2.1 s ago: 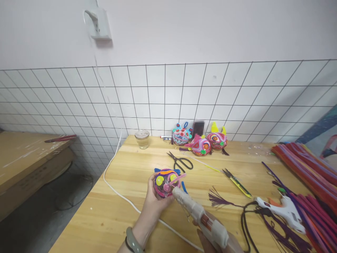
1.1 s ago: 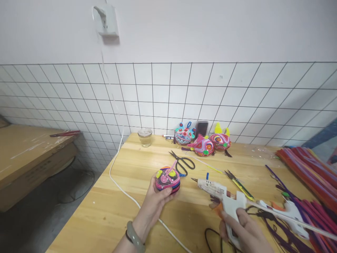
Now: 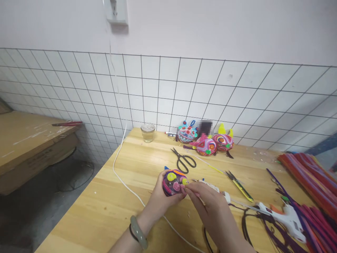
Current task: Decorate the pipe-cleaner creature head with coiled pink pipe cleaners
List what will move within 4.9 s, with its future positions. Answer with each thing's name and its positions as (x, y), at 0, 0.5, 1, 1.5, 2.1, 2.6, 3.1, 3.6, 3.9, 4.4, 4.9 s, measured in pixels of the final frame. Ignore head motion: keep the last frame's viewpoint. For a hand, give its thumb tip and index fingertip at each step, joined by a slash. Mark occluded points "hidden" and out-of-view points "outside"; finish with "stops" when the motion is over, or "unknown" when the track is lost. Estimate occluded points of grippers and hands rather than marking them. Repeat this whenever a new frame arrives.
coiled pink pipe cleaner: (182, 188) (180, 190) (180, 192) (180, 193) (182, 196) (179, 198) (179, 194) (179, 196) (178, 195) (179, 197) (182, 194)
left hand: (185, 194)/(173, 173) (186, 191)/(172, 172) (186, 193)/(172, 172) (187, 196)/(175, 173) (190, 202)/(179, 173) (189, 201)/(177, 173) (183, 192)/(173, 170) (183, 193)/(172, 170) (186, 191)/(174, 170) (184, 191)/(172, 169) (183, 191)/(172, 169)
right hand: (189, 192)/(183, 191) (187, 205)/(177, 200) (186, 209)/(175, 203) (184, 210)/(176, 205) (186, 212)/(178, 207) (186, 214)/(177, 210) (187, 206)/(182, 205) (185, 209)/(177, 208) (189, 215)/(181, 217) (195, 217)/(189, 220) (192, 209)/(187, 201)

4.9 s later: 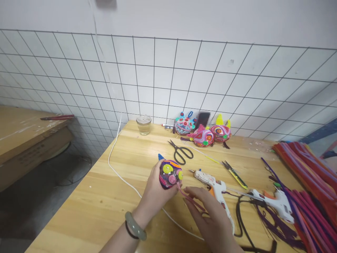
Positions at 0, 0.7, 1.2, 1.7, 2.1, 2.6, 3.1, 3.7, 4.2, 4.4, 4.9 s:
purple pipe-cleaner creature head with yellow eyes and blue ears: (170, 174) (174, 178) (174, 183) (174, 184) (174, 184) (172, 182) stops
coiled pink pipe cleaner: (179, 186) (179, 186) (179, 183) (178, 182) (179, 182) (176, 179) (178, 182) (177, 179) stops
left hand: (179, 182)/(169, 161) (179, 189)/(175, 166) (185, 193)/(173, 170) (183, 194)/(176, 177) (181, 188)/(179, 173) (178, 186)/(175, 170) (179, 185)/(174, 168) (178, 183)/(173, 167) (178, 182)/(173, 166) stops
right hand: (188, 199)/(184, 193) (186, 192)/(181, 194) (184, 184)/(179, 186) (180, 181)/(177, 185) (180, 182)/(176, 184) (183, 180)/(179, 183) (188, 182)/(183, 185) (182, 177)/(184, 181) (181, 176)/(183, 179) stops

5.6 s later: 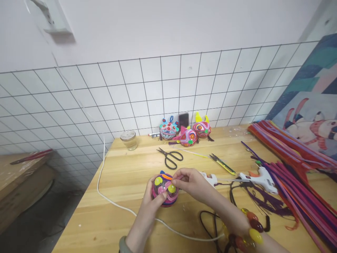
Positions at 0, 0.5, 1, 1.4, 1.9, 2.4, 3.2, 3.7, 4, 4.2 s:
left hand: (166, 189)/(161, 176) (166, 190)/(162, 176) (166, 190)/(165, 178) (166, 190)/(165, 179) (168, 191)/(165, 177) (166, 186)/(166, 178) (167, 186)/(166, 178) (172, 196)/(165, 177) (172, 194)/(165, 178) (171, 193)/(163, 177)
right hand: (171, 183)/(172, 184) (172, 178)/(171, 182) (172, 179)/(172, 176) (170, 182)/(169, 179) (170, 181)/(170, 179) (169, 183)/(169, 181) (171, 183)/(171, 182) (175, 182)/(173, 181) (176, 182)/(173, 182) (176, 182)/(172, 183)

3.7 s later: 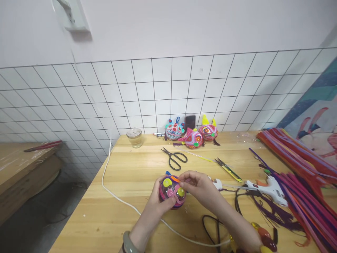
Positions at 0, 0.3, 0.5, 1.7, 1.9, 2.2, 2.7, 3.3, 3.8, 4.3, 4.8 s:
coiled pink pipe cleaner: (176, 188) (176, 187) (175, 187) (173, 182) (174, 183) (173, 185) stops
left hand: (176, 196)/(170, 177) (177, 195)/(169, 177) (176, 194)/(168, 176) (168, 187)/(168, 180) (169, 188)/(168, 180) (170, 189)/(168, 178) (168, 185)/(169, 179) stops
right hand: (180, 183)/(178, 182) (181, 183)/(177, 183) (180, 183)/(176, 184) (183, 183)/(180, 172) (182, 183)/(178, 173) (180, 182)/(177, 181) (180, 179)/(179, 184) (178, 179)/(175, 181) stops

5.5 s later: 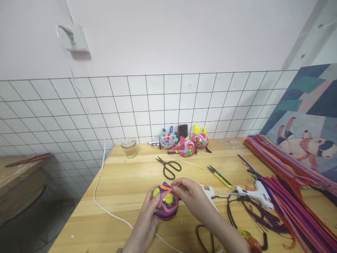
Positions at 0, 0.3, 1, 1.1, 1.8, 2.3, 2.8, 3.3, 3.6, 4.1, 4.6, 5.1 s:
purple pipe-cleaner creature head with yellow eyes and blue ears: (166, 201) (167, 200) (161, 196) (161, 197) (162, 198) stops
coiled pink pipe cleaner: (165, 193) (166, 193) (161, 206) (161, 207) (158, 214) (167, 210) (168, 211) (168, 208) (166, 207) (167, 206) (165, 204) (168, 203)
left hand: (161, 193)/(163, 188) (165, 199)/(163, 187) (162, 199)/(158, 183) (163, 200)/(158, 183) (162, 200)/(159, 183) (165, 202)/(159, 184) (172, 211)/(163, 186) (170, 205)/(161, 184) (170, 205)/(159, 186) (172, 205)/(161, 186) (170, 201)/(160, 184) (169, 201)/(162, 184)
right hand: (173, 186)/(170, 188) (173, 185)/(170, 185) (172, 219)/(164, 224) (172, 222)/(164, 228) (166, 234)/(159, 239) (173, 246)/(167, 235) (176, 207)/(173, 208) (174, 204)/(171, 207) (173, 203)/(169, 204) (174, 207)/(172, 210) (177, 209)/(170, 206) (176, 202)/(166, 199)

